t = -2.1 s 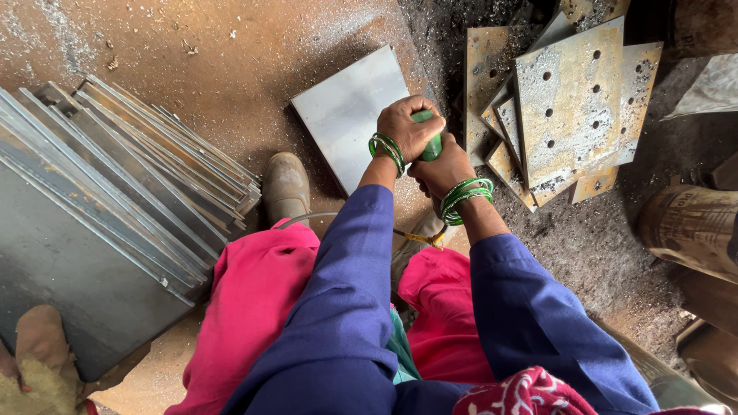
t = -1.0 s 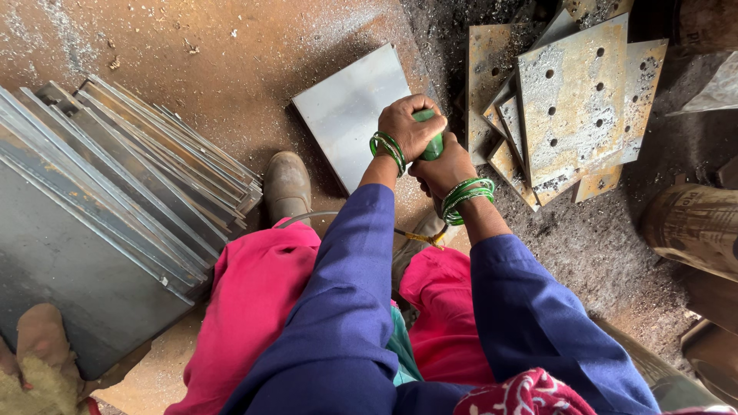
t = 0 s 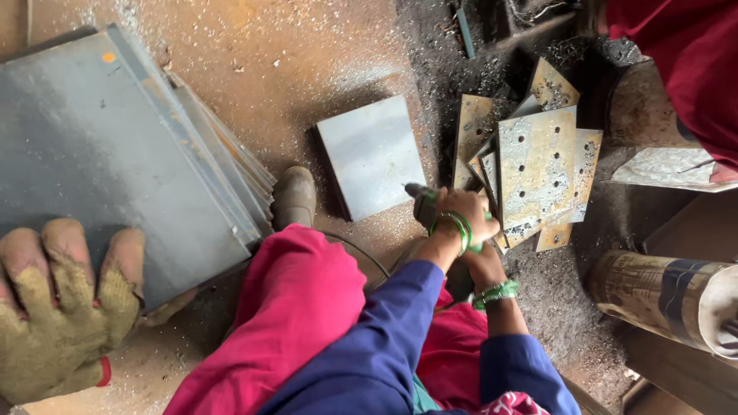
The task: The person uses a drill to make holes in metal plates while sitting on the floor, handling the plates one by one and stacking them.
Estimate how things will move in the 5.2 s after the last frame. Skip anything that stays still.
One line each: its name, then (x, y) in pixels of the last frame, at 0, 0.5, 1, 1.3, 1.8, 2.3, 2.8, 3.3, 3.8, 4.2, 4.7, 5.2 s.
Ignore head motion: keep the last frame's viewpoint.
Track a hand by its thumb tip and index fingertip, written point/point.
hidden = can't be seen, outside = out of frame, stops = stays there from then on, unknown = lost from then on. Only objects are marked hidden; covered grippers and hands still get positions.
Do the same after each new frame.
green corded electric drill: (436, 211) (412, 203) (406, 202) (405, 201) (405, 201) (407, 199) (404, 201) (404, 201) (400, 199) (407, 212) (387, 203) (385, 200)
left hand: (493, 226)/(482, 216) (469, 205)/(458, 196) (461, 199)/(448, 191) (460, 199)/(448, 191) (460, 198)/(449, 191) (461, 198)/(451, 190) (459, 198)/(450, 190) (458, 198)/(448, 191) (454, 199)/(444, 193) (426, 195)/(412, 192) (399, 189)/(394, 186) (390, 187)/(388, 183)
right hand: (455, 248)/(456, 235) (446, 241)/(442, 231) (444, 238)/(441, 231) (442, 236)/(440, 230) (445, 236)/(442, 231) (445, 236)/(441, 229) (444, 237)/(441, 230) (443, 238)/(438, 229) (427, 231)/(431, 217) (395, 226)/(412, 215) (378, 223)/(399, 209) (382, 223)/(403, 208)

